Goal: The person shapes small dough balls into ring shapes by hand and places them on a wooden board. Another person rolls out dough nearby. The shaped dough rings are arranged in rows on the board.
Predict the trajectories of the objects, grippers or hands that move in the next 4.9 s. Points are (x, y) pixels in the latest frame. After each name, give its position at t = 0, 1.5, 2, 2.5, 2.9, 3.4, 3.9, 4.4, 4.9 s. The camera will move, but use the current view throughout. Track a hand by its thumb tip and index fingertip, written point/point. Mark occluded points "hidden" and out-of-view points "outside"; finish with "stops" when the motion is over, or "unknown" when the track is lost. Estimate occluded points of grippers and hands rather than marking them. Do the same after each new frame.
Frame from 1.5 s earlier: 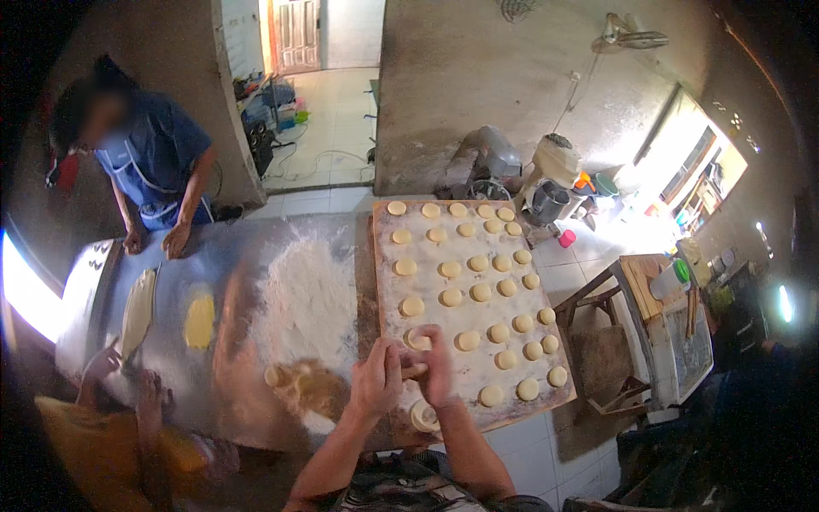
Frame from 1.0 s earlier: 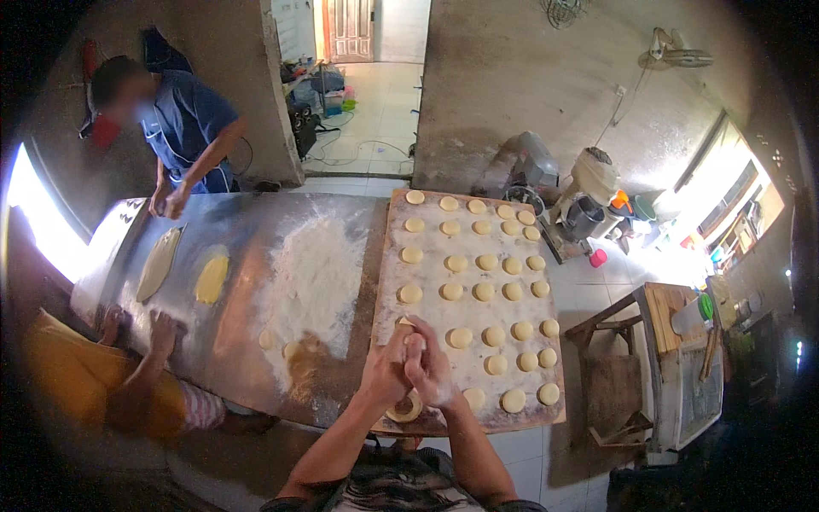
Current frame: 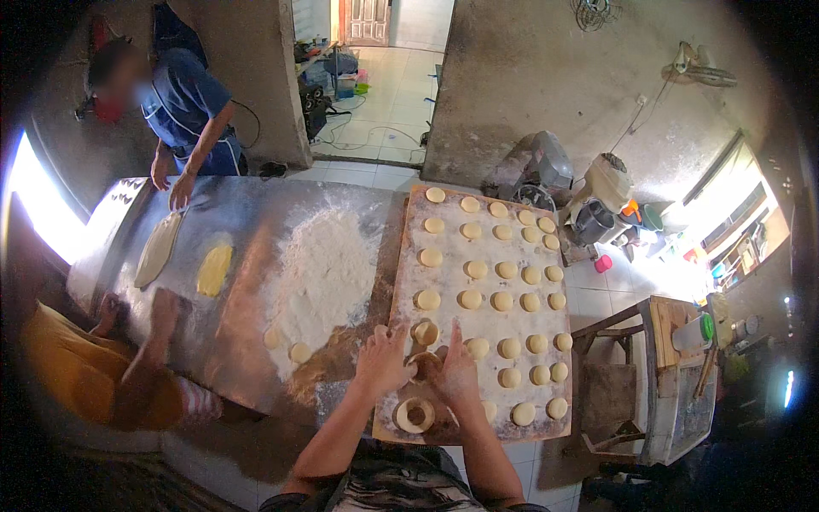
dough piece: (425, 333) (309, 287) (298, 281) (305, 296) (331, 306) (415, 343) (489, 370) (457, 382) (460, 372)
left hand: (412, 363)/(401, 319) (295, 308)/(288, 297) (302, 289)/(301, 279) (302, 296)/(291, 265) (340, 305)/(339, 292) (413, 320)/(416, 308) (482, 342)/(483, 328) (462, 329)/(435, 296) (448, 376)/(453, 325)
right hand: (425, 359)/(461, 320) (319, 290)/(327, 278) (309, 287)/(312, 269) (338, 293)/(331, 277) (344, 298)/(347, 279) (432, 334)/(425, 307) (526, 346)/(498, 323) (482, 352)/(503, 328) (463, 370)/(482, 336)

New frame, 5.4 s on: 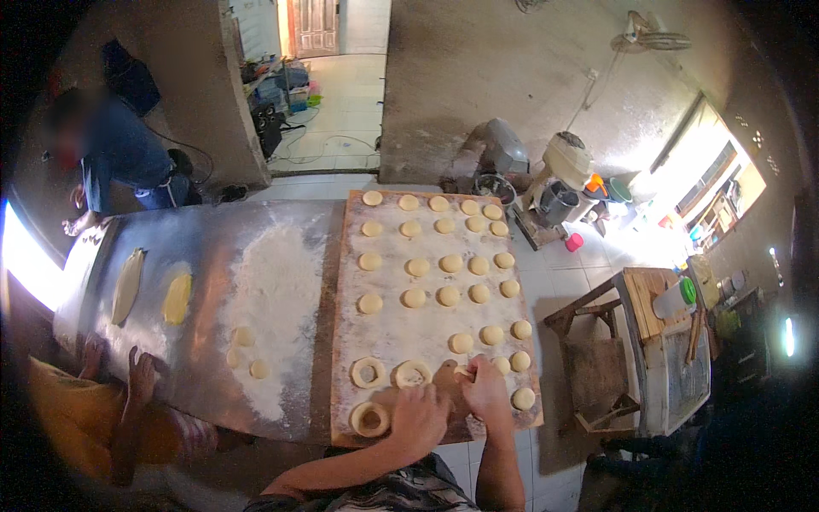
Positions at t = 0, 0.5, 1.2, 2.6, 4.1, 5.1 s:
dough piece: (463, 372) (291, 325) (254, 314) (325, 366) (418, 414) hidden
dough ball: (435, 407) (299, 376) (287, 373) stops
dough piece: (461, 343) (461, 343) (461, 343) (461, 343) (461, 343) (301, 309)
dough ball: (477, 409) (477, 409) (477, 409) (477, 409) (477, 409) (290, 330)
left hand: (441, 414)/(437, 399) (307, 377)/(303, 364) (254, 321)/(248, 313) (297, 334)/(312, 334) (408, 420)/(404, 373) (287, 343)/(286, 329)
right hand: (460, 374)/(473, 365) (292, 328)/(294, 315) (267, 308)/(281, 282) (313, 355)/(320, 305) (422, 416)/(439, 377) (297, 311)/(294, 299)

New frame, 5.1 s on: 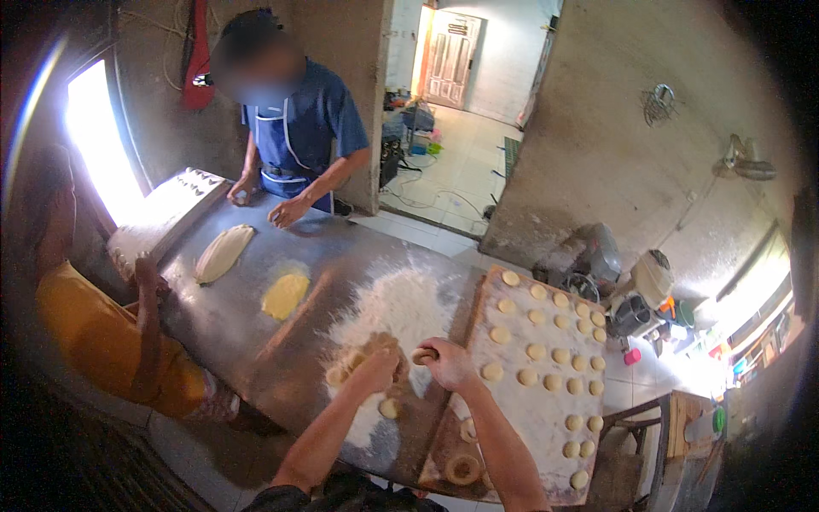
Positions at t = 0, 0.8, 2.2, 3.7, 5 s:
dough piece: (424, 356) (387, 340) (535, 424) (540, 448) (540, 448)
dough piece: (571, 449) (571, 449) (571, 449) (534, 385) (380, 321)
dough ball: (575, 422) (575, 422) (575, 422) (448, 358) hidden
left hand: (389, 379)/(391, 366) (375, 336)/(381, 320) (531, 400)/(528, 400) (448, 366)/(449, 349) (407, 324)/(401, 314)
right hand: (424, 358)/(423, 346) (382, 329)/(402, 305) (569, 418)/(548, 396) (524, 396)/(536, 382) (399, 327)/(390, 312)

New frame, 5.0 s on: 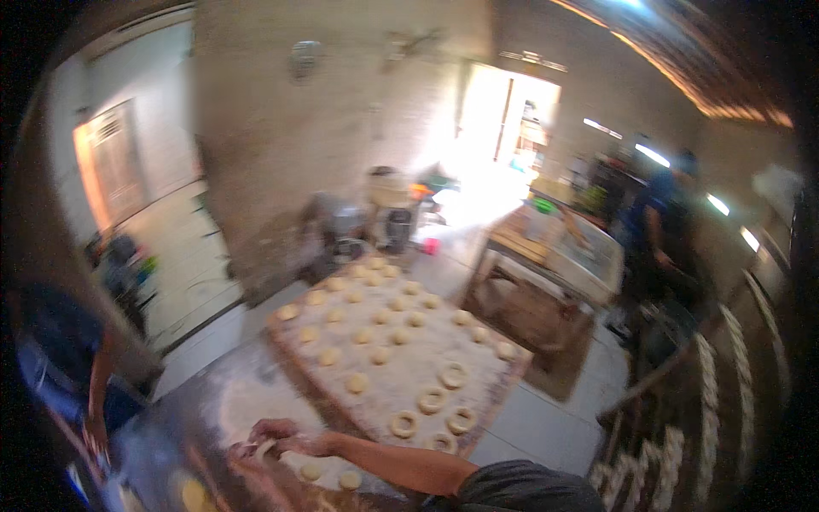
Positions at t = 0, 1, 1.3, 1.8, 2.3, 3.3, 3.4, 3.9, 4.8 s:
dough piece: (265, 448) (434, 408) (484, 378) (501, 368) (487, 394) stops
dough piece: (390, 353) (390, 353) (390, 353) (390, 353) (390, 353) (314, 421) (302, 427) (269, 435) (292, 432)
dough ball: (356, 383) (356, 383) (356, 383) (356, 383) (356, 383) (320, 451) (323, 454) hidden hidden
left hand: (280, 427)/(268, 425) (383, 409)/(386, 405) (465, 369)/(464, 373) (487, 364)/(480, 363) (477, 390)/(446, 369) (334, 448)/(325, 442) (334, 449)/(325, 442) (284, 440)/(274, 434) (282, 425)/(286, 421)
right hand: (279, 435)/(261, 433) (421, 398)/(391, 382) (471, 386)/(455, 364) (494, 360)/(476, 348) (481, 389)/(478, 359) (316, 416)/(312, 406) (309, 421)/(306, 411) (284, 432)/(280, 421) (306, 399)/(284, 393)

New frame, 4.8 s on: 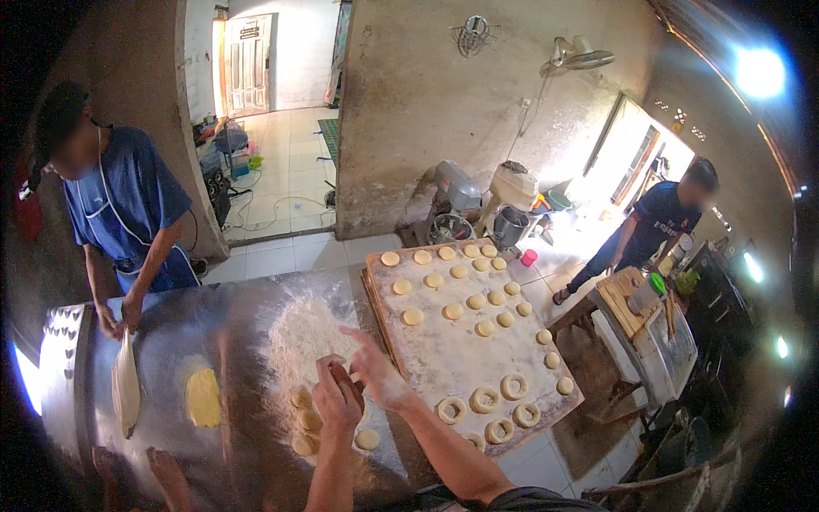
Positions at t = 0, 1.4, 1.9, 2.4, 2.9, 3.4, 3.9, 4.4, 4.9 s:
dough piece: (348, 375) (428, 371) (434, 384) stops
dough piece: (453, 311) (453, 311) (453, 311) (436, 304) (323, 348) (329, 356) (335, 367) (410, 356) (441, 337)
dough ball: (412, 316) (412, 316) (412, 316) (405, 314) (304, 375) hidden hidden hidden hidden
left hand: (332, 363)/(336, 360) (412, 369)/(378, 352) (414, 372)/(387, 348) (405, 319)/(395, 306) (313, 371)/(305, 364) (332, 361)/(316, 348) (325, 360)/(321, 347) (380, 347)/(379, 339) (424, 324)/(419, 319)
right hand: (372, 348)/(348, 334) (418, 364)/(424, 330) (428, 369)/(428, 337) (422, 312)/(429, 304) (327, 352)/(331, 338) (323, 343)/(325, 319) (350, 343)/(340, 326) (419, 325)/(391, 308) (448, 305)/(421, 299)

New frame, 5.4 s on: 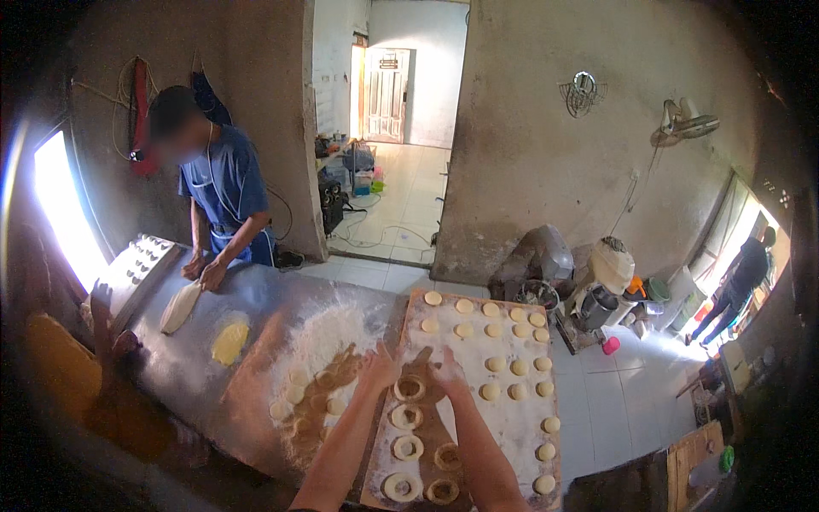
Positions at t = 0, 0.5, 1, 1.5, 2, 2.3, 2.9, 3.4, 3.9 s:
dough piece: hidden hidden (301, 372) (296, 349) (302, 358) (335, 367) (423, 371) (417, 357) (416, 351)
left hand: (403, 354)/(381, 341) (389, 386)/(385, 356) (317, 385)/(317, 384) (317, 362)/(312, 341) (319, 362)/(326, 350) (341, 359)/(352, 358) (413, 356)/(413, 344) (417, 316)/(397, 307) (410, 351)/(406, 319)
right hand: (421, 364)/(443, 345) (397, 378)/(410, 357) (325, 382)/(331, 374) (327, 361)/(335, 348) (340, 352)/(333, 342) (398, 355)/(370, 346) (444, 344)/(428, 335) (431, 318)/(428, 327) (419, 352)/(439, 325)

